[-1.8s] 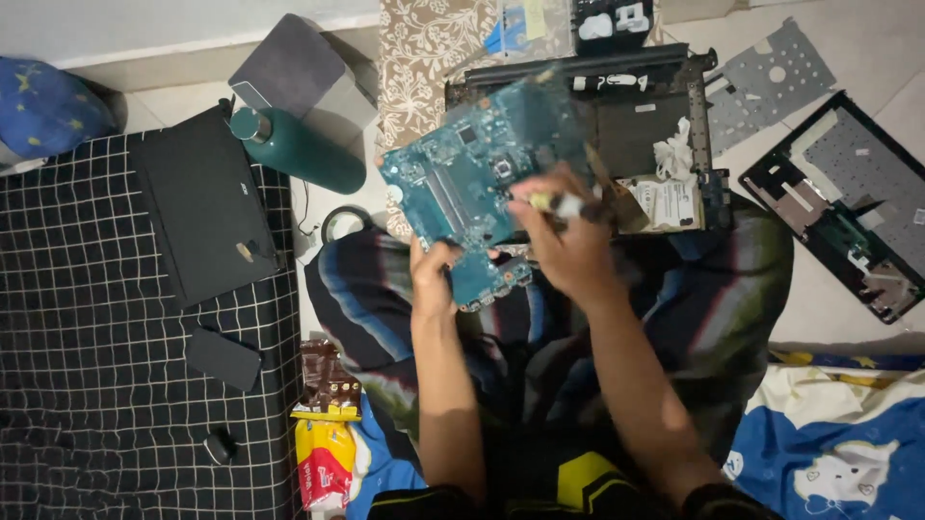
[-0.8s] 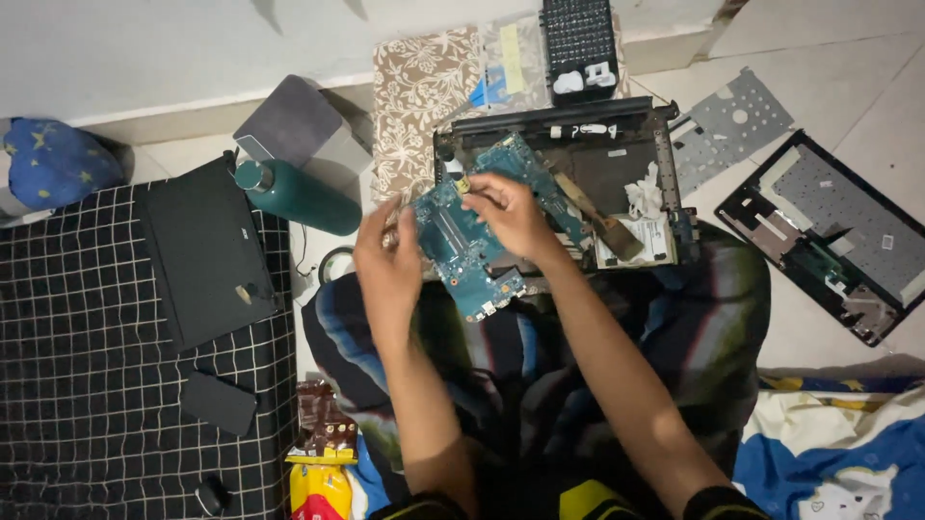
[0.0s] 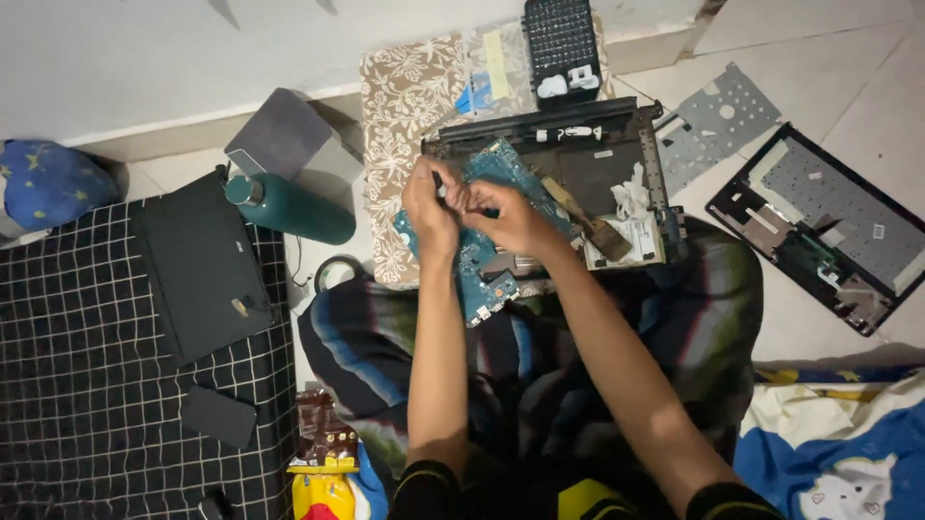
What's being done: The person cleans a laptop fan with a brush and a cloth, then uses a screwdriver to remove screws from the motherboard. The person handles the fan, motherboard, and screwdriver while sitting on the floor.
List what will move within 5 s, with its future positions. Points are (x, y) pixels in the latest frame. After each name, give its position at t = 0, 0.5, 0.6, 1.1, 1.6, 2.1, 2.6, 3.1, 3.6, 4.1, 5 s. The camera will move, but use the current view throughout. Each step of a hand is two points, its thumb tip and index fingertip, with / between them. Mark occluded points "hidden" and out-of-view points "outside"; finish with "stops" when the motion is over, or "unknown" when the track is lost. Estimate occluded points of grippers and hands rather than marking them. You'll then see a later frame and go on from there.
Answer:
black and white screwdriver with yellow label: (449, 199) (453, 207) (454, 204) (455, 206) (452, 205) (443, 210) (457, 210) (442, 208) (444, 207) (442, 205) (613, 232)
left hand: (415, 166)/(449, 186) (432, 164)/(456, 186) (429, 162)/(455, 184) (432, 165)/(457, 190) (421, 166)/(449, 187) (404, 195)/(424, 181) (440, 189)/(453, 204) (416, 191)/(426, 179) (418, 194)/(430, 181) (418, 191)/(429, 172) (525, 282)/(506, 277)
right hand: (455, 219)/(458, 212) (467, 221)/(454, 211) (461, 220)/(451, 209) (453, 234)/(460, 205) (461, 222)/(452, 210) (458, 226)/(455, 208) (460, 229)/(468, 217) (461, 217)/(454, 214) (463, 219)/(457, 207) (459, 220)/(451, 203) (565, 266)/(591, 222)

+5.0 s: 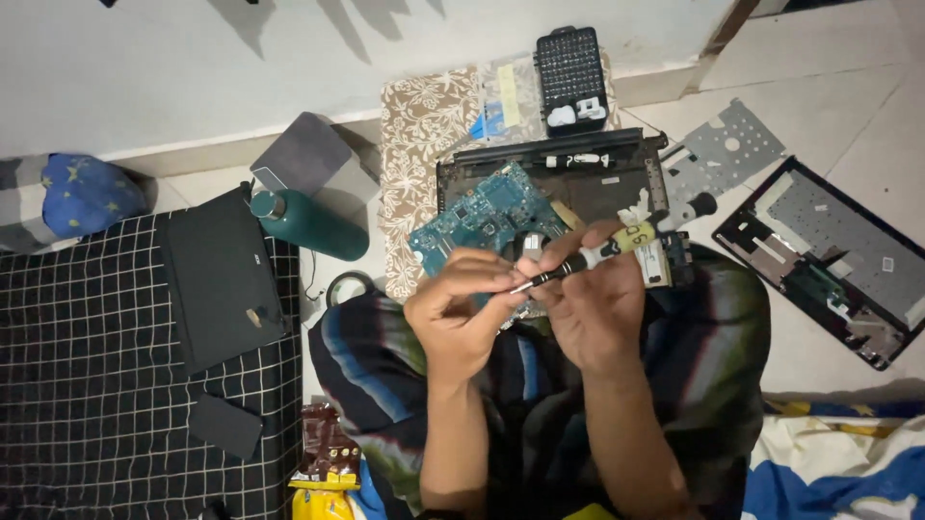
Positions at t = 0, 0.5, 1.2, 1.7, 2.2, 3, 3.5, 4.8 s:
black and white screwdriver with yellow label: (614, 246) (614, 261) (502, 200) (472, 209) (460, 218) stops
left hand: (530, 290)/(512, 285) (529, 292)/(515, 293) (482, 239)/(482, 238) (451, 164)/(483, 165) (434, 185)/(458, 179) (438, 195)/(448, 177) stops
right hand: (569, 278)/(594, 237) (573, 286)/(600, 251) (494, 224)/(477, 201) (480, 229)/(472, 216) (470, 243)/(478, 225) (478, 229)/(470, 226) (478, 234)/(469, 214) (476, 236)/(469, 222)

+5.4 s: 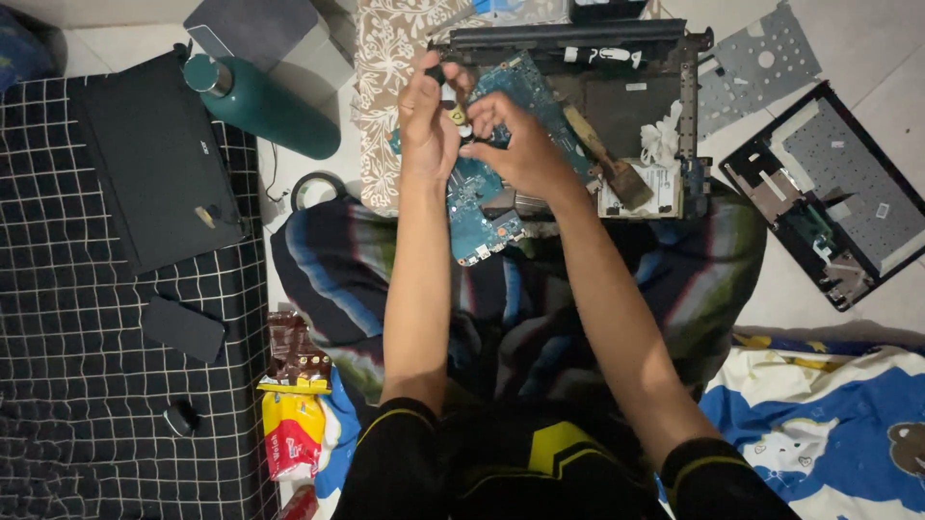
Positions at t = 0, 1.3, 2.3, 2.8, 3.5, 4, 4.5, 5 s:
black and white screwdriver with yellow label: (458, 116) (455, 117) (531, 66) (517, 69) (519, 75) (510, 99) (499, 93) (511, 99)
left hand: (430, 82)/(439, 60) (429, 85)/(435, 63) (467, 112)/(487, 102) (483, 106)/(503, 97) (496, 115)/(503, 104) (507, 127)/(500, 111) (509, 125)/(501, 120) (511, 125)/(506, 123)
right hand: (463, 149)/(471, 123) (462, 146)/(469, 119) (509, 97)/(503, 76) (508, 105)/(503, 89) (509, 102)/(498, 93) (501, 122)/(514, 99) (506, 109)/(500, 98) (495, 121)/(514, 100)

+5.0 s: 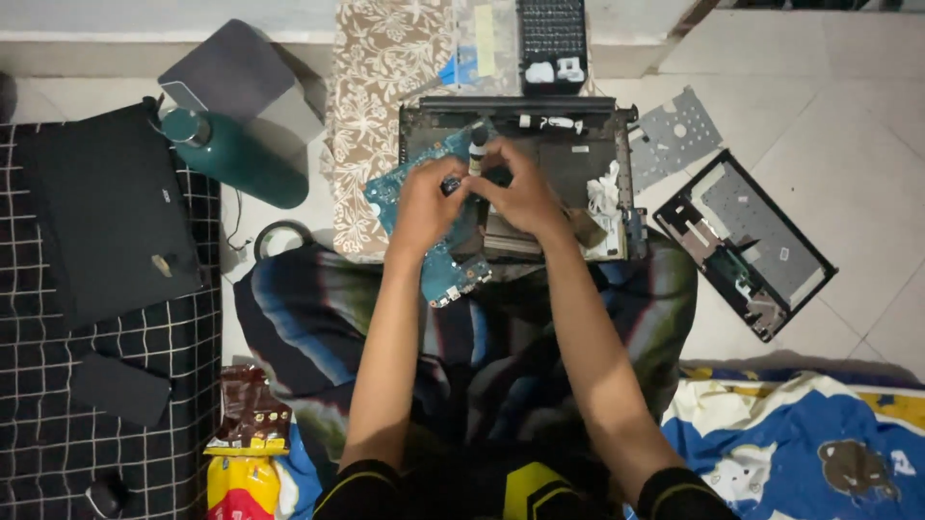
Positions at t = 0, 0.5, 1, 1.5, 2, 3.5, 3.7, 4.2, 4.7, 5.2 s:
left hand: (476, 181)/(472, 179) (475, 183)/(474, 177) (477, 179)/(477, 179) (483, 177)/(477, 167) (480, 178)/(481, 160) (485, 171)/(485, 167) (494, 181)/(484, 162) (489, 176)/(481, 180) (481, 173)/(486, 168) (496, 187)/(475, 163)
right hand: (462, 177)/(478, 160) (466, 170)/(472, 158) (473, 162)/(468, 133) (480, 158)/(479, 135) (473, 160)/(477, 118) (490, 137)/(480, 128) stops

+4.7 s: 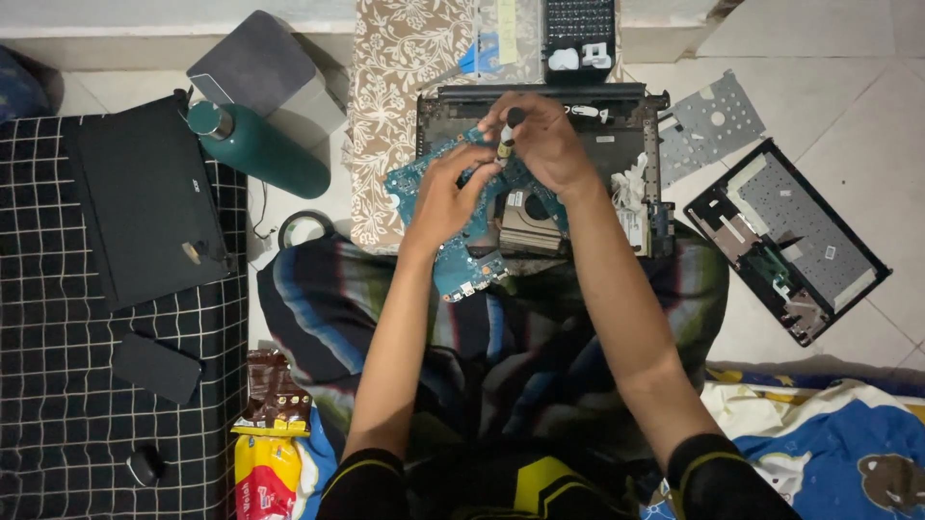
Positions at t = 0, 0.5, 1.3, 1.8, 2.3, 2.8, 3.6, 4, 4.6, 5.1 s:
left hand: (497, 166)/(503, 160) (512, 180)/(491, 155) (497, 168)/(501, 153) (504, 172)/(499, 150) (520, 187)/(497, 157) (509, 168)/(508, 162) (514, 175)/(502, 153) (509, 172)/(501, 155) (518, 178)/(502, 156) (508, 169)/(505, 162)

